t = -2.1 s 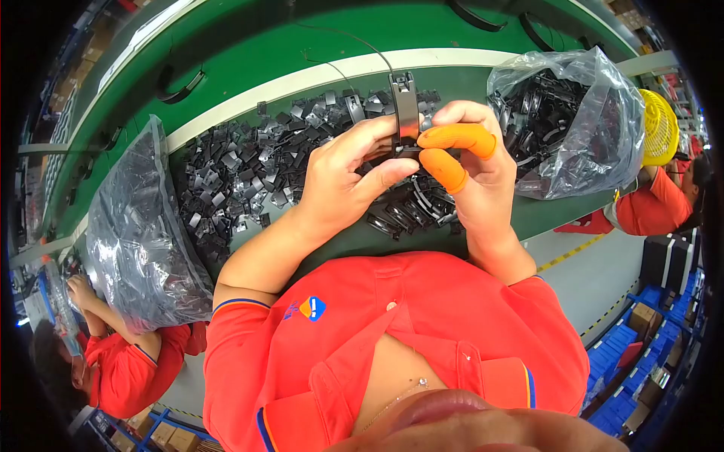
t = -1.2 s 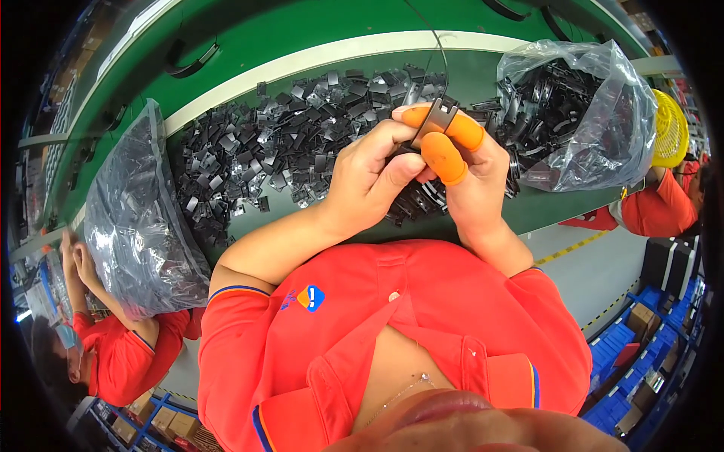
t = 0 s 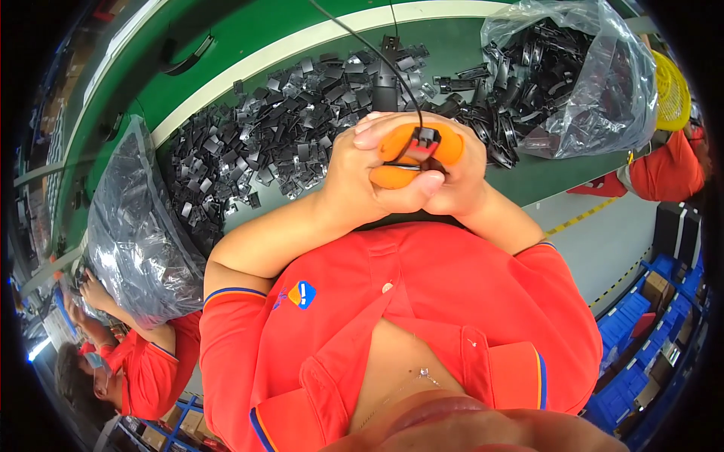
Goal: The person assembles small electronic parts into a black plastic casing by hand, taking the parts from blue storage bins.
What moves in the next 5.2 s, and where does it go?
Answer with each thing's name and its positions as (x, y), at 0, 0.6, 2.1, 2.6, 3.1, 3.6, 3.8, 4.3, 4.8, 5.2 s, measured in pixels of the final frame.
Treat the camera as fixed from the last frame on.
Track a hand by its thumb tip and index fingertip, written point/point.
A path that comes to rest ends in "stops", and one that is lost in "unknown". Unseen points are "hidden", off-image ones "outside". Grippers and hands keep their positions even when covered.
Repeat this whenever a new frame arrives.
black headphone headband with wire: (405, 124) (363, 4) (225, 31) stops
black headphone headband with wire: (184, 63) (184, 63) (177, 83) (325, 153) (363, 132) (360, 137) (364, 139) (366, 144) (370, 143) (362, 131)
curved black plastic slider cover: hidden hidden hidden (481, 116) (417, 93) (404, 98) (406, 103) (411, 104) (411, 104) (394, 100)
left hand: (433, 188)/(427, 141) (340, 24)/(353, 1) (150, 71)/(137, 83) (281, 47)/(331, 36) (338, 81)/(373, 77) (353, 83)/(388, 79) (361, 91)/(392, 93) (359, 91)/(387, 100) (365, 95)/(385, 100) (342, 78)/(372, 89)
right hand: (386, 166)/(379, 132) (467, 74)/(464, 50) (489, 87)/(488, 72) (522, 96)/(501, 70) (442, 94)/(423, 77) (427, 100)/(415, 72) (427, 95)/(419, 68) (461, 76)/(425, 57) (458, 77)/(434, 70) (461, 87)/(410, 76)

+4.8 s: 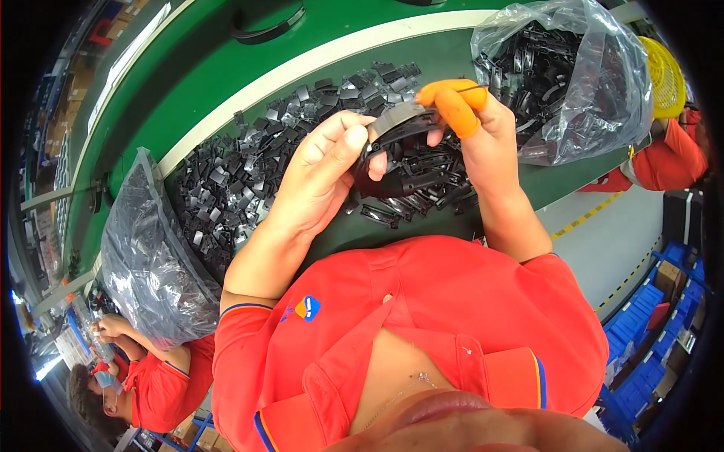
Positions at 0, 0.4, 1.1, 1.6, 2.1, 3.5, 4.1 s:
black headphone headband with wire: (364, 175) (358, 163) (385, 158) (393, 166) (389, 175) (339, 111) (370, 114)
curved black plastic slider cover: (404, 130) (386, 128) hidden hidden hidden hidden hidden
small black plastic cap: hidden hidden hidden hidden hidden (451, 69) (379, 140)
left hand: (357, 127)/(378, 128) (334, 111)/(365, 118) (401, 176)/(389, 150) (380, 181)/(387, 154) (375, 184)/(402, 172) (343, 137)/(351, 96) (384, 156)/(375, 107)
right hand: (447, 100)/(424, 93) (450, 111)/(401, 101) (403, 137)/(400, 130) (414, 138)/(405, 135) (425, 121)/(395, 124) (467, 72)/(459, 54) (395, 146)/(399, 121)

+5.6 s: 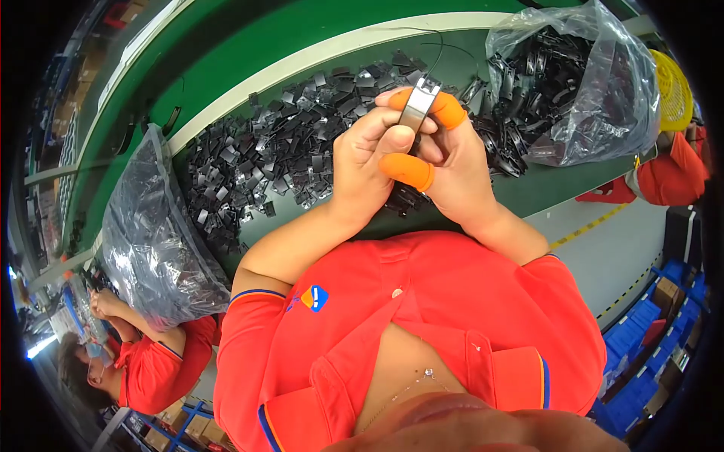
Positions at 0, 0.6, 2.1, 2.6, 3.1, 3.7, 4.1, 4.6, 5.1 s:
black headphone headband with wire: (414, 119) (399, 133) (491, 123) (362, 1) (351, 4) (351, 4) (351, 4) (351, 4) outside
black headphone headband with wire: hidden hidden (130, 127) (130, 127) (130, 127) (147, 108) (179, 88) (175, 91) (168, 95)
curved black plastic slider cover: hidden hidden hidden hidden hidden (499, 63) (497, 72) (446, 43) hidden
left hand: (406, 128)/(426, 129) (428, 172)/(424, 132) (460, 165)/(462, 141) (335, 32)/(337, 13) (369, 138)/(374, 114) (160, 91)/(158, 84) (160, 90)/(151, 97) (165, 51)/(155, 50) (385, 1)/outside
right hand: (385, 162)/(394, 100) (400, 155)/(399, 114) (498, 140)/(453, 89) (528, 67)/(522, 50) (491, 93)/(468, 66) (500, 73)/(505, 64) (509, 71)/(507, 63) (454, 57)/(453, 40) (468, 53)/(467, 35)

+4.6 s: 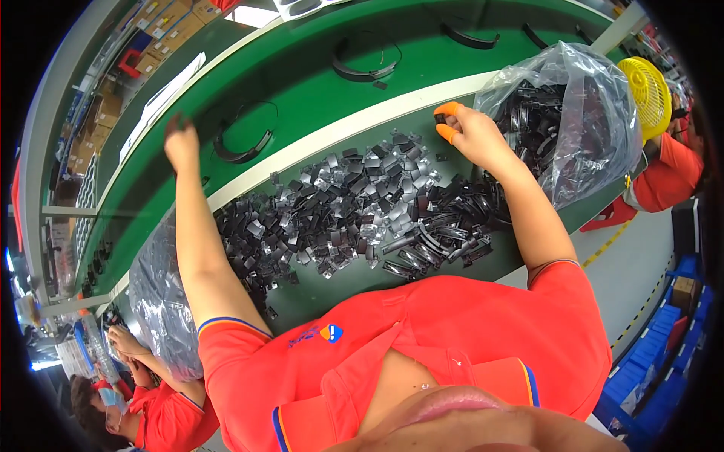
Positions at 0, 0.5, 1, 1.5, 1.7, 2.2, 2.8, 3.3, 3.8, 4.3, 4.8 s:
black headphone headband with wire: (360, 76) (387, 71) (346, 83) (342, 147) (371, 168) (393, 184) (380, 213) (390, 209) (383, 223) (388, 219) (409, 190)
left hand: (194, 117)/(184, 113) (387, 77)/(391, 62) (335, 55)/(344, 44) (314, 173)/(338, 144) (348, 176)/(378, 164) (376, 186)/(404, 194) (361, 175)/(395, 204) (366, 165)/(392, 204) (363, 166)/(393, 208) (368, 173)/(394, 209) (396, 193)/(399, 202)
right hand: (449, 130)/(448, 113) (461, 124)/(459, 106) (409, 81)/(409, 71) (440, 122)/(436, 112) (458, 142)/(449, 127) (432, 162)/(408, 134) (426, 176)/(415, 161) (434, 178)/(415, 164) (430, 196)/(420, 172) (439, 175)/(418, 170) (443, 179)/(410, 173)

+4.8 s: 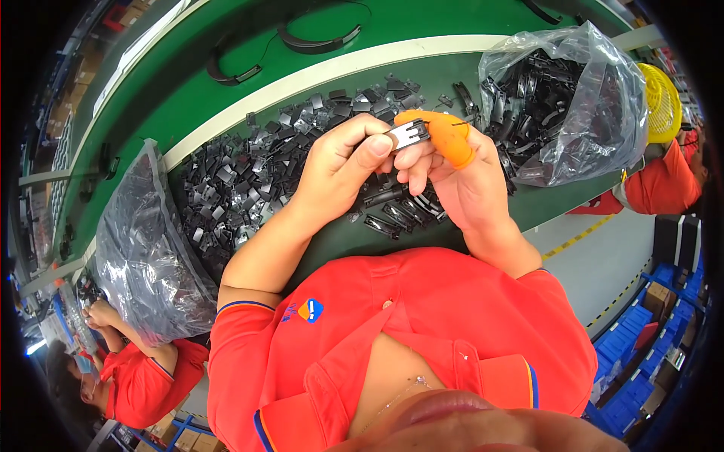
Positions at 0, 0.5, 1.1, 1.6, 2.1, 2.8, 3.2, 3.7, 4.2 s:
black headphone headband with wire: (396, 141) (410, 167) (415, 187) (275, 200) (270, 205) (361, 113) (367, 121) (398, 122) (397, 133)
small black plastic cap: hidden hidden hidden hidden (405, 73) (401, 130) (382, 138) hidden hidden
left hand: (388, 139)/(389, 151) (412, 195)/(411, 160) (407, 196)/(431, 183) (166, 132)/(188, 114) (175, 135)/(206, 89) (375, 144)/(372, 99) (386, 155)/(380, 104) (403, 168)/(408, 132) (395, 167)/(406, 145)
right hand: (446, 129)/(404, 119) (433, 124)/(417, 130) (451, 124)/(424, 140) (486, 77)/(459, 77) (409, 76)/(395, 65) (426, 132)/(417, 112) (399, 142)/(401, 121) (398, 136)/(381, 111) (393, 149)/(380, 124)

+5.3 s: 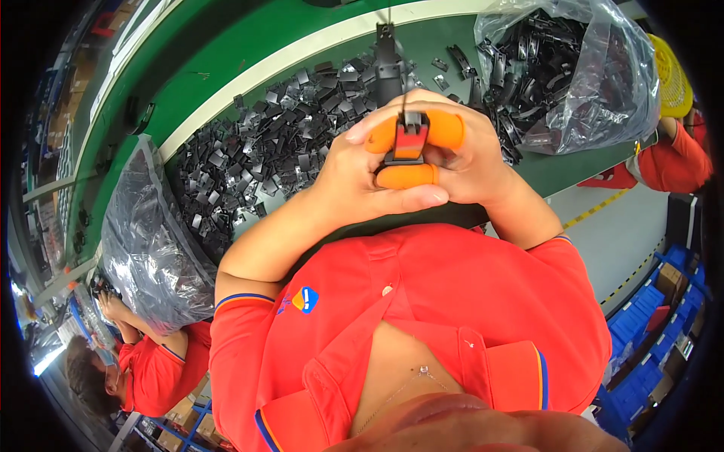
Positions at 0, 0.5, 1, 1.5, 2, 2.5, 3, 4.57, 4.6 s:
black headphone headband with wire: (402, 130) (400, 123) (305, 3) outside outside stops
black headphone headband with wire: (219, 42) (219, 42) (219, 42) (219, 42) outside (335, 132) (353, 154) (348, 145) (347, 145)
curved black plastic slider cover: hidden hidden hidden (467, 45) (468, 42) (417, 107) (392, 95) (377, 97) (375, 97)
left hand: (438, 196)/(430, 135) (432, 191)/(429, 128) (292, 37)/(297, 12) outside outside (305, 83)/(340, 72) (333, 95)/(372, 83) (326, 91)/(360, 94) (328, 90)/(362, 96)
right hand: (389, 171)/(380, 132) (380, 158)/(374, 125) (436, 53)/(445, 25) (462, 50)/(463, 38) (481, 42)/(476, 28) (450, 95)/(415, 76) (418, 87)/(397, 70) (443, 91)/(399, 78) (441, 92)/(396, 81)

